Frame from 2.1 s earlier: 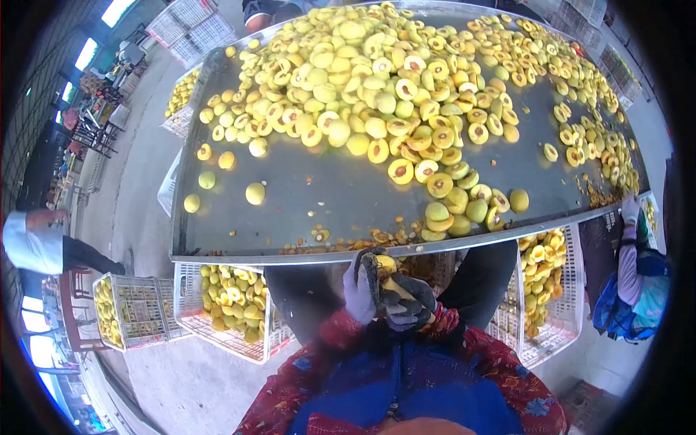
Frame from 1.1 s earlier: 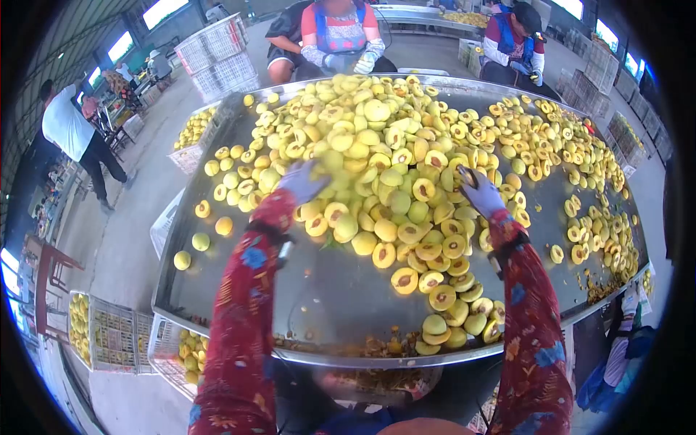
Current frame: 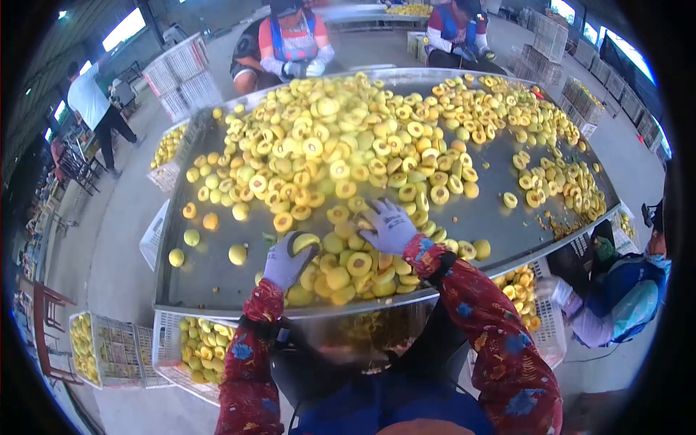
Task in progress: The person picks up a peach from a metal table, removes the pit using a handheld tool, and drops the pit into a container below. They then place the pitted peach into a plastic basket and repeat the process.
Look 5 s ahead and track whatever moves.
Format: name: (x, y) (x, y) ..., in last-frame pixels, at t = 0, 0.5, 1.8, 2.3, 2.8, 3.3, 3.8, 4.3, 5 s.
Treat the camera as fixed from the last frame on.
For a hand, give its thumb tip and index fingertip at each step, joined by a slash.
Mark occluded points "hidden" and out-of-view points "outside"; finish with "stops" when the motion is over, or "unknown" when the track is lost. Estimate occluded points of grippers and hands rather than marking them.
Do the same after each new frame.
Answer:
wooden-handled pitting tool: (372, 239) (384, 320) (385, 345) (381, 354) (377, 343) (383, 346) (372, 310) (376, 331) (373, 339)
yellow peach half: (306, 243) (355, 308) (365, 320) (361, 332) hidden hidden hidden hidden hidden
yellow peach half: hidden (311, 278) (311, 278) (311, 278) (311, 278) (312, 276) (350, 315) (353, 321) (366, 327)
left hand: (314, 251)/(305, 233) (331, 299)/(355, 296) (355, 321)/(358, 307) (353, 334)/(356, 317) (244, 336)/(227, 334) (314, 277)/(296, 263) (339, 313)/(342, 303) (335, 313)/(348, 308) (351, 327)/(349, 317)
right hand: (363, 232)/(367, 210) (381, 331)/(390, 313) (379, 328)/(375, 343) (375, 337)/(373, 360) (375, 327)/(369, 342) (378, 336)/(374, 349) (362, 319)/(371, 306) (372, 343)/(379, 331) (376, 354)/(371, 341)

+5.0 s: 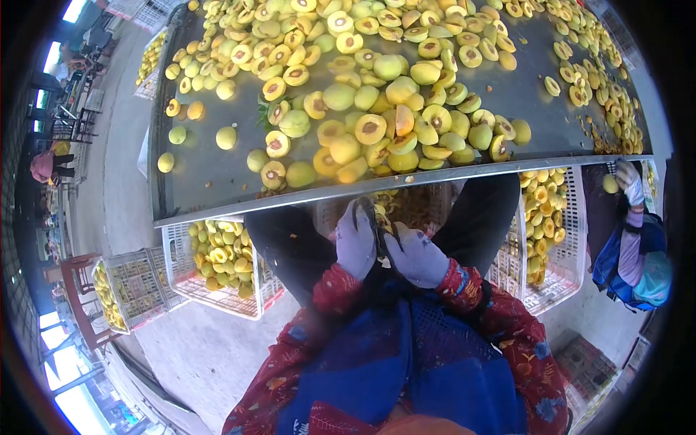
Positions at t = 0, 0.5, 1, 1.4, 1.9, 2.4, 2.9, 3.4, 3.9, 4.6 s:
wooden-handled pitting tool: (389, 232) (398, 255) (403, 244) (407, 236) (412, 225) (399, 242) (405, 223) (377, 222) (402, 237) (396, 258)
yellow peach half: (326, 162) (326, 162) (326, 162) (326, 162) (326, 162) (326, 162) (320, 169) (363, 209) (379, 208) (373, 228)
left hand: (362, 214)/(360, 200) (367, 215)/(370, 205) (383, 217)/(376, 210) (379, 221)/(374, 205) (377, 222)/(369, 199) (268, 197)/(244, 192) (316, 169)/(313, 154) (333, 199)/(345, 192) (360, 208)/(355, 195) (361, 233)/(365, 210)
right hand: (392, 252)/(387, 235) (388, 252)/(383, 242) (400, 252)/(394, 242) (396, 250)/(392, 238) (393, 241)/(388, 238) (400, 231)/(390, 240) (400, 232)/(397, 217) (376, 244)/(377, 232) (387, 238)/(381, 232) (391, 245)/(380, 257)

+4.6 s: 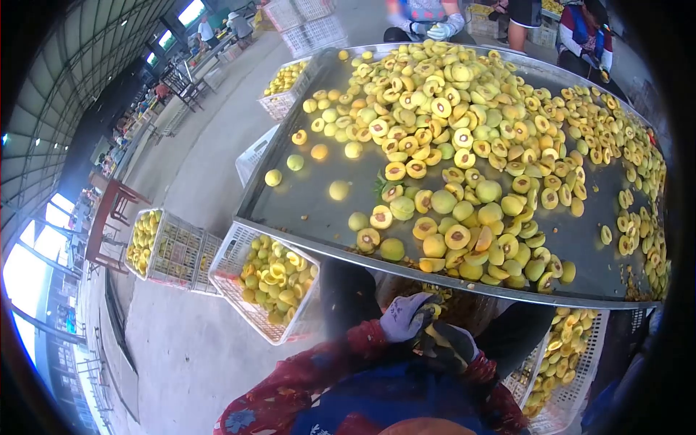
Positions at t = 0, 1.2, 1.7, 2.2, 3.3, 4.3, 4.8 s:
wooden-handled pitting tool: (439, 338) (454, 342) (465, 330) (455, 301) (454, 308) (453, 304) (454, 327)
yellow peach half: (434, 246) (429, 229) (424, 234) (436, 271) (446, 285) (442, 284) (450, 295)
left hand: (425, 309)/(434, 294) (442, 257)/(434, 228) (421, 235)/(429, 223) (419, 250)/(444, 261) (430, 277)/(434, 271) (430, 287)/(433, 270) (445, 293)/(445, 281)
right hand: (440, 327)/(428, 334) (447, 331)/(443, 341) (457, 317)/(454, 317) (455, 319)/(459, 301) (446, 322)/(446, 306) (445, 325)/(448, 310) (447, 316)/(443, 316)

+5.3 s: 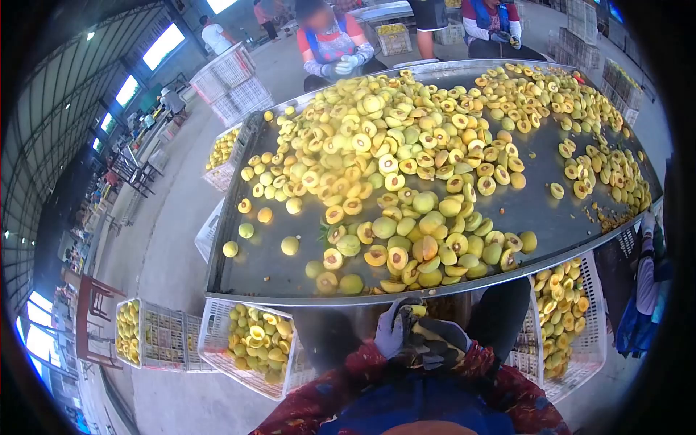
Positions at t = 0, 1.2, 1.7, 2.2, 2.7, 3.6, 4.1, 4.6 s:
wooden-handled pitting tool: (434, 336) (422, 344) (408, 296) (421, 301) (411, 314) (419, 340) stops
yellow peach half: (326, 283) (332, 277) (384, 299) (393, 302) (392, 306) hidden hidden (414, 315)
left hand: (408, 311)/(413, 299) (332, 278)/(320, 271) (378, 306)/(373, 289) (389, 305)/(382, 290) (366, 298)/(386, 296) (397, 310)/(392, 300) (402, 313)/(393, 304) (408, 315)/(409, 305)
right hand: (427, 319)/(418, 332) (415, 329)/(412, 343) (397, 309)/(406, 295) (408, 311)/(407, 305) (412, 330)/(410, 317) (406, 335)/(401, 332) (407, 333)/(400, 332) (419, 324)/(413, 339)

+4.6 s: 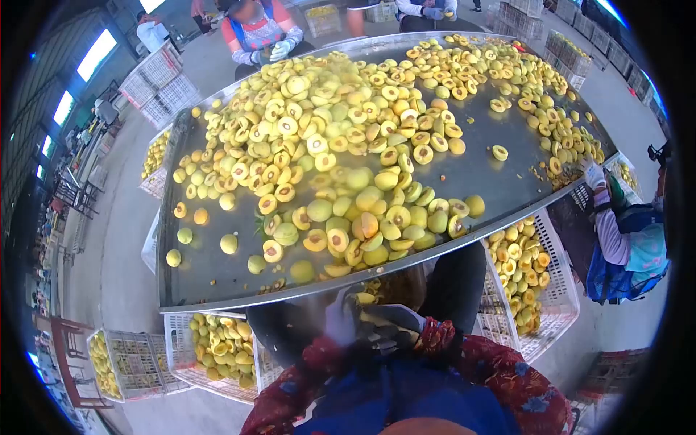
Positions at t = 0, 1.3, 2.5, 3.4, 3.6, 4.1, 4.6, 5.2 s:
wooden-handled pitting tool: (380, 321) (355, 296) (368, 322) (390, 324) (381, 319) (358, 309) (365, 318) (364, 311)
yellow peach half: (315, 240) (332, 282) (353, 301) hidden hidden hidden hidden hidden
greenish peach half: (302, 271) (302, 271) (302, 271) (305, 259) (317, 271) (347, 299) (351, 298) (345, 300)
left hand: (357, 299)/(357, 288) (319, 273)/(329, 270) (337, 299)/(348, 293) (313, 262)/(297, 252) (303, 274)/(308, 263) (323, 290)/(338, 282) (333, 291)/(341, 283) (341, 297)/(336, 283)
right hand: (372, 307)/(368, 324) (360, 314)/(355, 299) (359, 311)/(359, 326) (380, 307)/(377, 322) (372, 314)/(370, 315) (365, 325)/(357, 311) (363, 320)/(362, 312) (365, 325)/(360, 311)

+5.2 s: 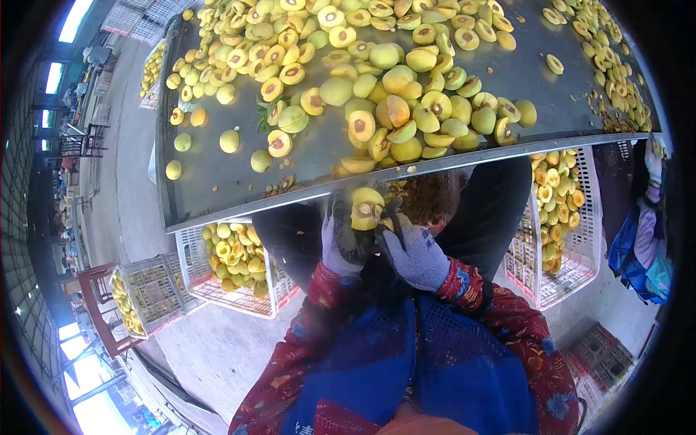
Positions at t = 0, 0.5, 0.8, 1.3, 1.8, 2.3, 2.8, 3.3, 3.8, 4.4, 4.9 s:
wooden-handled pitting tool: (390, 226) (391, 230) (387, 221) (401, 245) (412, 233) (420, 239) (398, 207) (390, 213) (409, 248) (423, 225) (427, 242)
greenish peach half: (367, 208) (376, 212) (378, 202) (387, 204) (367, 203) hidden hidden hidden hidden hidden hidden
yellow peach half: (361, 125) (361, 125) (361, 125) (361, 125) (361, 125) (360, 124) (357, 169) (378, 195) (390, 200) hidden hidden
left hand: (362, 207)/(355, 186) (373, 208)/(372, 185) (374, 204)/(368, 187) (366, 198)/(375, 189) (348, 202)/(356, 189) (353, 130)/(332, 105) (353, 181)/(352, 159) (350, 192)/(358, 180) (370, 201)/(366, 187) (262, 228)/(242, 222) (363, 157)/(344, 143)
right hand: (390, 245)/(385, 227) (390, 245)/(385, 224) (384, 240)/(390, 228) (384, 233)/(383, 236) (409, 209)/(395, 227) (417, 216)/(405, 233) (401, 223)/(400, 214) (387, 236)/(389, 217) (390, 228)/(382, 235) (420, 207)/(406, 218) (419, 220)/(409, 242)

